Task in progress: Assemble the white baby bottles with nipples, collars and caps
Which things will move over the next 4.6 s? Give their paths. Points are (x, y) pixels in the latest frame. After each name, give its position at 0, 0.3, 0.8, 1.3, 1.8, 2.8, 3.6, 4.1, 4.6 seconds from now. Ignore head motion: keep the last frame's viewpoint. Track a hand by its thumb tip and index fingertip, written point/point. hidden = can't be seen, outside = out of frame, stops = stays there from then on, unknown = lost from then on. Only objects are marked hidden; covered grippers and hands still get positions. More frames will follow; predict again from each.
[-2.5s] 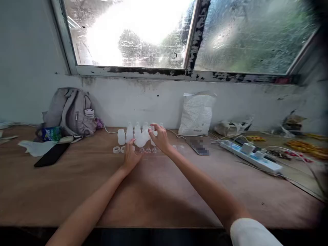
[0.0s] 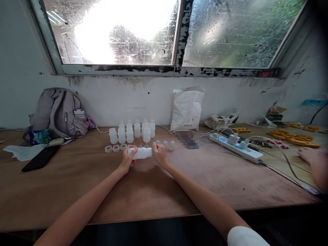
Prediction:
white baby bottle: (138, 154) (136, 151) (133, 149) (133, 149) (139, 158) (139, 156) (134, 152) stops
clear bottle cap: (154, 152) (155, 145) (172, 133) (157, 149) (161, 151) stops
white collar ring: (149, 152) (145, 147) (141, 146) (141, 146) (149, 159) (149, 157) (145, 151) stops
left hand: (138, 148)/(137, 149) (132, 146)/(133, 150) (129, 144)/(129, 148) (129, 144)/(130, 147) (141, 156)/(139, 153) (141, 154)/(139, 151) (132, 145)/(132, 147) stops
right hand: (154, 143)/(154, 153) (155, 142)/(155, 140) (171, 133)/(172, 130) (153, 151)/(152, 145) (148, 167)/(146, 156) (147, 165)/(145, 160) (143, 152)/(143, 147) (145, 148)/(145, 145) (143, 151)/(143, 149)

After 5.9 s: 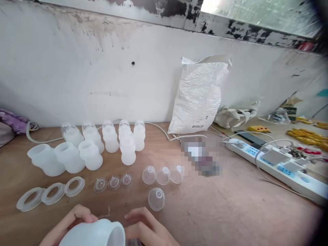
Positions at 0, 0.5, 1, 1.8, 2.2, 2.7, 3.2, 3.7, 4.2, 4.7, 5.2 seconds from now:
white baby bottle: hidden hidden outside (106, 156) (108, 153) stops
white collar ring: (134, 242) hidden hidden outside outside outside (65, 239) (69, 241) (50, 244) outside outside
clear silicone nipple: hidden hidden hidden outside outside outside (79, 231) (86, 229) (90, 217) (92, 206) (83, 209)

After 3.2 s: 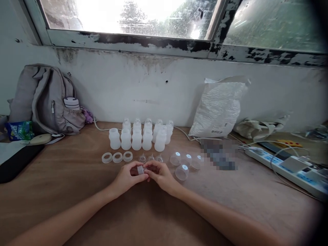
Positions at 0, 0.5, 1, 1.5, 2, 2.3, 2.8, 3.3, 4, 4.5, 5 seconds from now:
white collar ring: (140, 170) (143, 172) (135, 170) (104, 169) stops
clear silicone nipple: (145, 170) (147, 171) (150, 166) (144, 166) stops
white baby bottle: (160, 142) (160, 142) (160, 142) (160, 142) (160, 142) (160, 142) (162, 143) (159, 150) (152, 195) (146, 211) (137, 210)
clear bottle cap: (163, 130) (163, 130) (163, 130) (163, 130) (163, 130) (164, 130) (170, 132) (182, 133) (171, 165) (179, 175) (192, 137)
white collar ring: hidden hidden hidden hidden hidden hidden hidden (177, 137) (170, 172) (174, 183) (160, 195)
left hand: (148, 176)/(147, 167) (150, 178)/(147, 169) (140, 176)/(138, 167) (107, 172)/(107, 166) (105, 169)/(103, 167) (103, 171)/(108, 167) (104, 170)/(108, 167) (133, 167)/(133, 153) (179, 188)/(175, 181) (162, 197)/(176, 209) (150, 202)/(161, 212)
right hand: (145, 171)/(144, 169) (147, 172)/(146, 169) (151, 168)/(149, 164) (147, 170)/(144, 162) (148, 167)/(144, 160) (162, 144)/(161, 133) (167, 138)/(170, 130) (179, 132)/(180, 128) (164, 151)/(182, 164) (176, 158)/(190, 173) (198, 125)/(190, 134)

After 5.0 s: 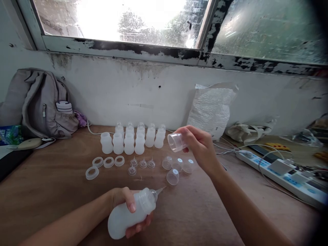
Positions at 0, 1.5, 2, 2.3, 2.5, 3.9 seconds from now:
white baby bottle: (127, 217) (154, 202) (159, 220) (161, 232) (144, 218) (147, 194)
clear bottle cap: (176, 141) (186, 179) stops
white collar ring: (147, 200) (159, 180) (170, 191) (173, 205) (162, 193) (160, 177)
clear silicone nipple: (157, 193) (161, 174) (174, 186) (180, 200) (168, 190) (165, 171)
left hand: (136, 208)/(147, 218) (164, 219)/(168, 203) outside/(164, 240) unknown
right hand: (182, 130)/(176, 138) (149, 173)/(155, 177) (156, 188)/(171, 194) (164, 216)/(166, 207) (152, 199)/(152, 187) (168, 165)/(171, 168)

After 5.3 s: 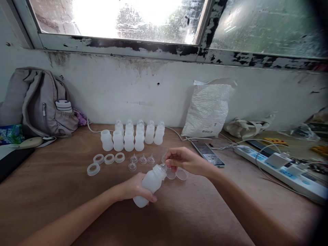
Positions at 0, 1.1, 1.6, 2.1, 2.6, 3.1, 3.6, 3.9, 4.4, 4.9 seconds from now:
white baby bottle: (148, 189) (147, 189) (147, 188) (136, 170) (141, 169) (154, 140) (150, 142) stops
white collar ring: (159, 172) (159, 173) (161, 168) (154, 179) (153, 181) (152, 179) (153, 180) (152, 182) (150, 179) (145, 192)
clear silicone nipple: (164, 166) (164, 167) (167, 162) (155, 177) (153, 178) (152, 177) (153, 177) (152, 179) (152, 176) (149, 189)
left hand: (156, 202)/(155, 192) (155, 203)/(154, 193) (155, 201)/(153, 193) (147, 172)/(145, 169) (147, 170)/(142, 157) (151, 176)/(143, 156) (155, 186)/(155, 173) (154, 186)/(154, 175) (153, 186)/(155, 172) (149, 198)/(150, 185)
right hand: (166, 162)/(168, 165) (168, 172)/(164, 171) (166, 166)/(163, 163) (157, 178)/(153, 175) (143, 162)/(143, 158) (158, 136)/(157, 137) (151, 139)/(153, 133) (151, 139)/(154, 129) (148, 171)/(151, 173) (147, 188)/(150, 183)

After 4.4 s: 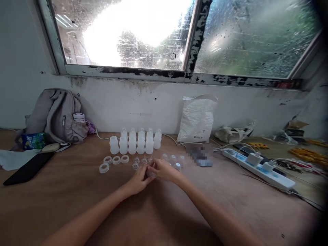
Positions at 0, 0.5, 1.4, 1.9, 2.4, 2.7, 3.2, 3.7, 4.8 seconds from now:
white collar ring: (150, 173) (147, 181) (131, 168) (117, 170) (111, 169) stops
clear silicone nipple: (152, 171) (150, 181) (150, 170) (144, 169) stops
left hand: (153, 178)/(154, 167) (150, 185)/(150, 176) (134, 172)/(135, 161) (121, 173)/(120, 164) (116, 171)/(113, 164) (124, 168)/(123, 164) (135, 171)/(134, 170) stops
right hand: (149, 167)/(151, 169) (149, 178)/(150, 176) (150, 171)/(150, 166) (144, 168)/(144, 164) (145, 168)/(145, 163) (147, 168)/(145, 163) (148, 168)/(145, 164) (149, 168)/(145, 166) (155, 152)/(150, 148)

